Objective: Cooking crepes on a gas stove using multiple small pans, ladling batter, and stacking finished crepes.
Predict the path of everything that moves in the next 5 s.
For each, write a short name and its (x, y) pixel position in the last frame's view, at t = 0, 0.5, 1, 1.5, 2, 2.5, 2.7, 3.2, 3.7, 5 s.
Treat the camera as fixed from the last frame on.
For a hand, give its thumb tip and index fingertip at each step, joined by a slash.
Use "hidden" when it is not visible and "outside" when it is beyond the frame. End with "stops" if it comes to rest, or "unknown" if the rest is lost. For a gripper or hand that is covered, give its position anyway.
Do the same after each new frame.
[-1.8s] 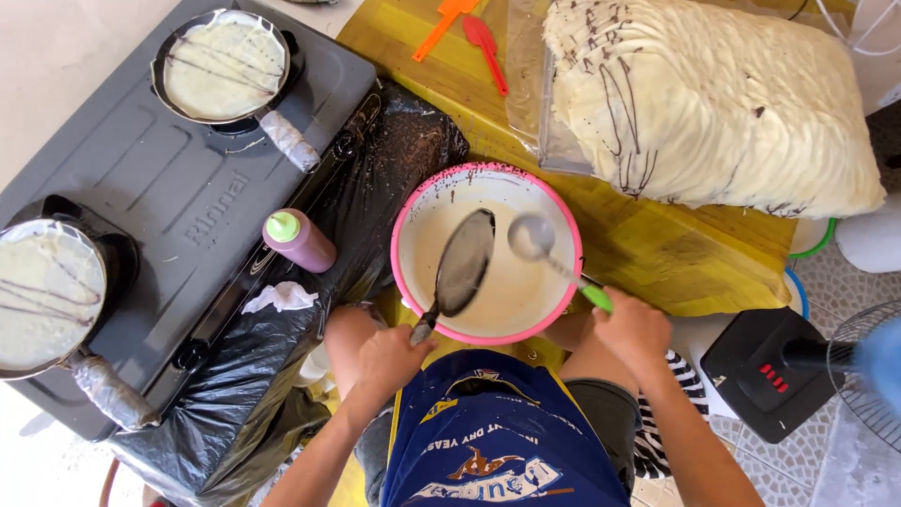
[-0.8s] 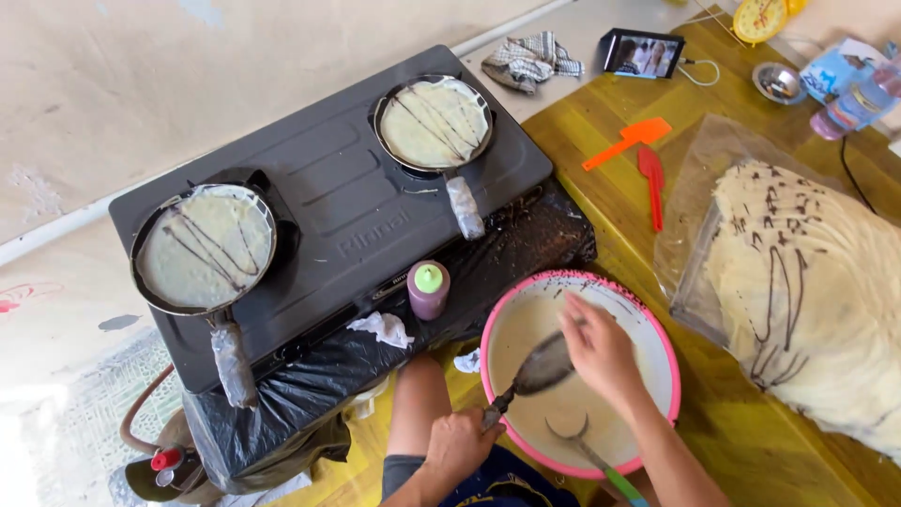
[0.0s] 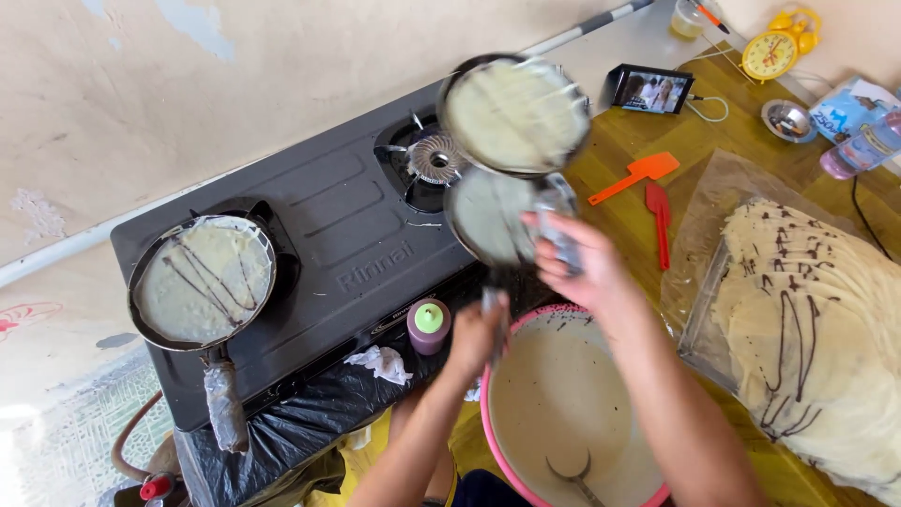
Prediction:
small frying pan with wrapped handle: (496, 215) (432, 152) (434, 160) stops
small frying pan with wrapped handle: (514, 115) (672, 380) (814, 361) (853, 329) (422, 301) (305, 371) (435, 387) (570, 446) (399, 353) (586, 435)
squeeze bottle of chocolate sauce with green cap: (428, 325) (428, 325) (428, 325) (428, 325) (433, 332) (438, 339) (543, 486) outside (546, 356) (438, 323)
crepe with chocolate lines: (515, 115) (671, 380) (734, 375) (802, 370) stops
left hand: (504, 297)/(507, 321) (449, 209)/(460, 226) (524, 377)/(560, 422) (542, 444)/(553, 456) (490, 488)/(481, 446) outside outside outside outside outside
right hand: (551, 218)/(526, 216) outside/(669, 506) outside/(869, 478) (862, 489)/outside (497, 449)/(482, 483) (416, 342)/(454, 300) (495, 487)/(524, 439) outside/(660, 483) (524, 361)/(563, 322) outside

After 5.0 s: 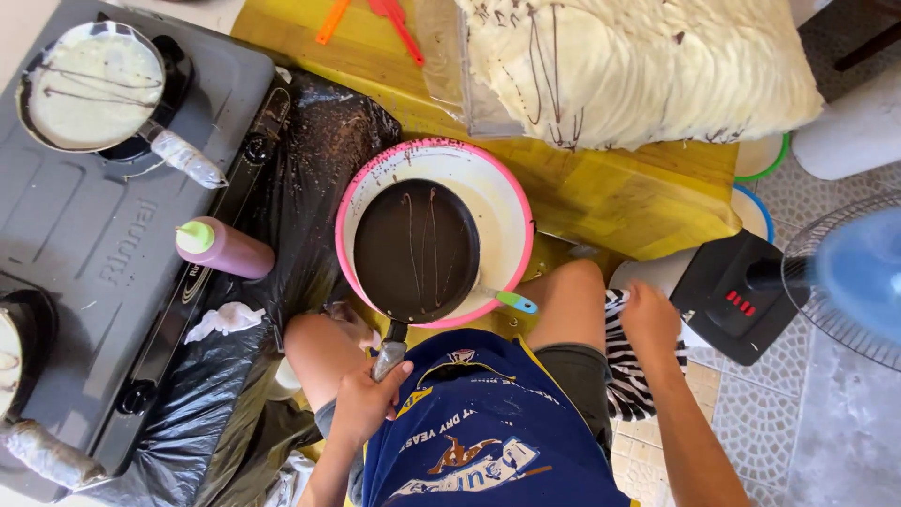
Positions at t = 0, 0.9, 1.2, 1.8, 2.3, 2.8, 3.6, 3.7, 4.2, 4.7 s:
small frying pan with wrapped handle: (415, 251) (395, 248) (401, 242) (385, 224) (422, 207) (442, 243) (467, 243) (457, 241) (403, 233) (399, 245)
metal ladle with green handle: (496, 294) (504, 264) (476, 256) (462, 214) (469, 247) (500, 232) (506, 225) (517, 221) (519, 250) (491, 290)
left hand: (411, 363)/(388, 395) (381, 322)/(357, 340) (389, 311)/(383, 335) (394, 323)/(403, 339) (420, 281)/(427, 309) (420, 320)/(410, 341) (436, 334)/(434, 355) (430, 333)/(429, 354) (378, 324)/(351, 338) (355, 323)/(345, 338)
right hand: (638, 293)/(629, 296) (570, 285)/(566, 265) (547, 290)/(542, 266) (545, 256)/(528, 232) (544, 290)/(533, 266) (550, 278)/(554, 251) (563, 279)/(565, 251) (579, 279)/(582, 251) (557, 286)/(562, 270) (523, 310)/(517, 295)

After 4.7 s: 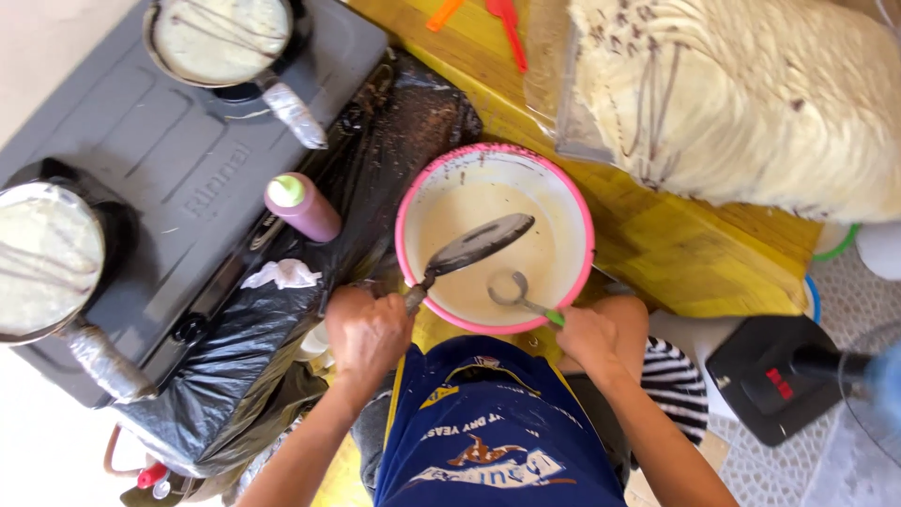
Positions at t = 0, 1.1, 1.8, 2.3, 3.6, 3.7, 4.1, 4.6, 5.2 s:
small frying pan with wrapped handle: (480, 244) (275, 178) (30, 260) (48, 261) stops
small frying pan with wrapped handle: (38, 262) outside (428, 187) (676, 116) (230, 181) (147, 232) (199, 287) (477, 273) (444, 250)
squeeze bottle of chocolate sauce with green cap: (303, 208) (303, 208) (303, 208) (303, 208) (303, 208) (303, 208) (327, 202) (536, 274) (558, 254)
crepe with chocolate lines: (38, 262) outside (429, 187) hidden (660, 113) stops
left hand: (407, 306)/(395, 319) (277, 318)/(289, 331) (70, 361)/(140, 341) (260, 372)/(317, 380) (383, 333)/(375, 308) (311, 368)/(299, 355) (283, 410)/(296, 428) (451, 365)/(448, 387) (423, 356)/(422, 378)
right hand: (563, 333)/(557, 316) outside/(1, 346) (537, 301)/(495, 287) (698, 241)/(732, 198) (396, 299)/(393, 270) (369, 241)/(383, 216) (316, 216)/(336, 173) (507, 300)/(530, 261) (522, 250)/(548, 212)

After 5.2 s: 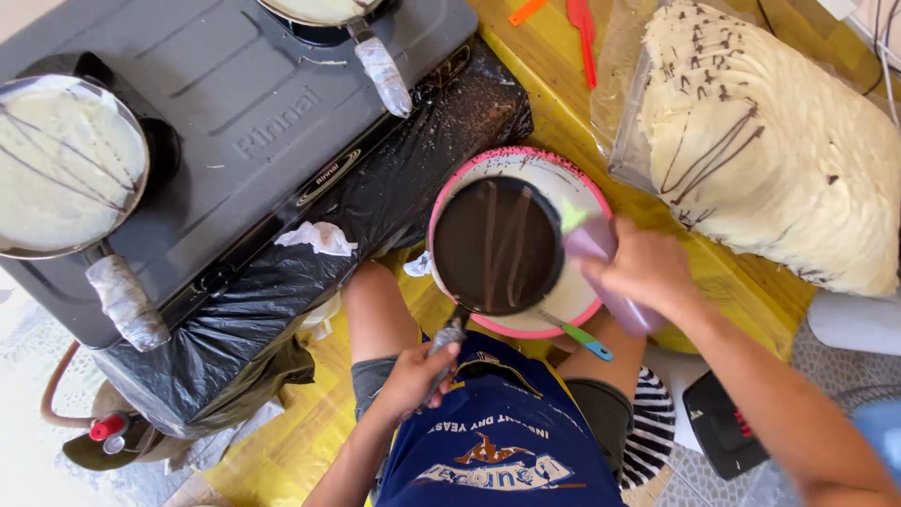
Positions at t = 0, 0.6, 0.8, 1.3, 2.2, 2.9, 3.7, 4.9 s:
small frying pan with wrapped handle: (497, 245) (197, 237) (391, 224) (485, 234) (493, 211) (545, 246) (560, 251) (519, 239)
metal ladle with green handle: (569, 330) (569, 330) (553, 315) (600, 295) (620, 231) (603, 262) (627, 271) (556, 315)
squeeze bottle of chocolate sauce with green cap: (610, 270) (354, 188) stops
left hand: (457, 346)/(449, 368) (313, 403)/(321, 384) (393, 376)/(388, 396) (433, 306)/(405, 318) (453, 291)/(455, 320) (505, 291)/(495, 321) (504, 326)/(493, 346) (456, 292)/(435, 305)
right hand: (580, 261)/(606, 229) (384, 239)/(411, 181) (562, 368)/(567, 321) (647, 329)/(648, 316) (669, 299)/(667, 269) (637, 324)/(643, 297) (669, 337)/(676, 313) (599, 287)/(600, 311)

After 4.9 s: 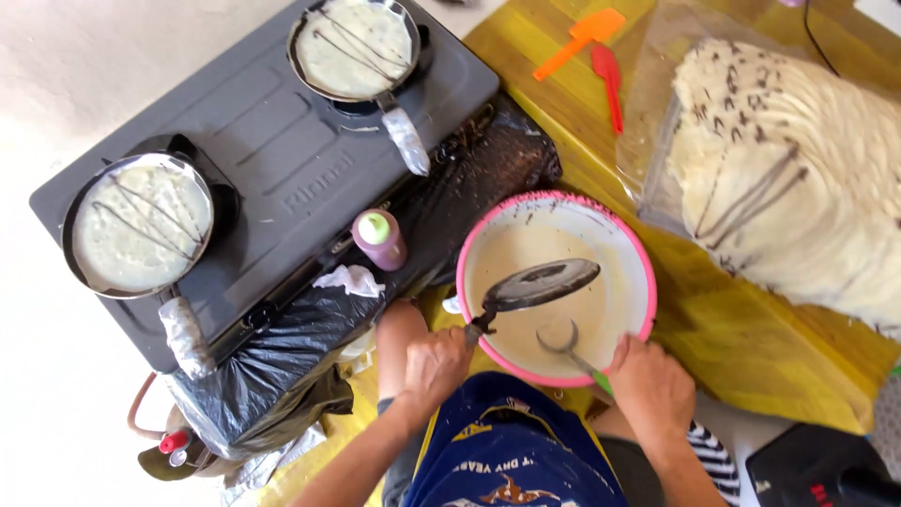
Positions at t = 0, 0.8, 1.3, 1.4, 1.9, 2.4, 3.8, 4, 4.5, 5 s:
small frying pan with wrapped handle: (355, 48) outside (657, 241) (698, 251) (780, 212) (873, 142) (572, 331) (571, 328) (395, 260) (310, 193)
small frying pan with wrapped handle: (542, 284) (427, 89) (356, 48) (357, 62) stops
metal ladle with green handle: (581, 363) (601, 371) stops
squeeze bottle of chocolate sauce with green cap: (379, 239) (379, 239) (379, 239) (379, 239) (379, 239) (379, 239) (650, 344) (659, 383) (562, 246) (437, 197)
crepe with chocolate lines: (355, 48) outside (656, 240) (698, 250) hidden hidden (728, 225) stops
left hand: (476, 336)/(455, 348) (437, 173)/(446, 202) (366, 115)/(408, 130) (364, 139)/(408, 147) (500, 320)/(519, 343) (616, 323)/(611, 297) (521, 414)/(509, 422) (525, 412)/(510, 423) (406, 376)/(398, 397) (339, 284)/(353, 304)
right hand: (622, 337)/(626, 362) (512, 108)/(481, 110) (698, 376)/(659, 352) (720, 385)/(686, 354) (764, 339)/(815, 304) (759, 313)/(725, 292) (618, 357)/(642, 322) (616, 391)/(651, 364) (544, 244)/(579, 207) (414, 230)/(460, 164)

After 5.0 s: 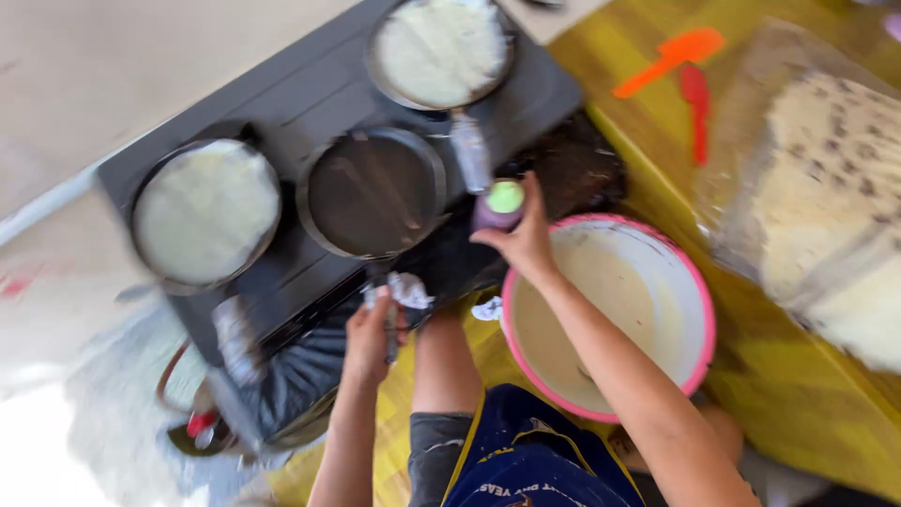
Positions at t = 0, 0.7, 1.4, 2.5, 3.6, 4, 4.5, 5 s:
small frying pan with wrapped handle: (372, 194) (442, 164) hidden (364, 171) (587, 317) (585, 288) (585, 265) (638, 338)
metal ladle with green handle: (649, 411) (649, 411) (649, 411) (624, 391) (701, 402) (716, 356) (713, 351) (707, 360)
crepe with chocolate lines: (842, 293) (875, 245) (872, 250) (842, 266) stops
left hand: (387, 288)/(398, 309) (750, 266)/(764, 229) (813, 234)/(818, 227) (377, 294)/(362, 296) (531, 382)/(514, 397) (535, 358)/(522, 378) (554, 378)/(547, 391) (582, 378)/(560, 397)
right hand: (470, 242)/(526, 178) (889, 253)/outside (888, 274)/(897, 265) (620, 407)/(647, 402) (775, 489)/(763, 447) (783, 441)/(771, 404) (786, 440)/(770, 400) (745, 438)/(754, 404)

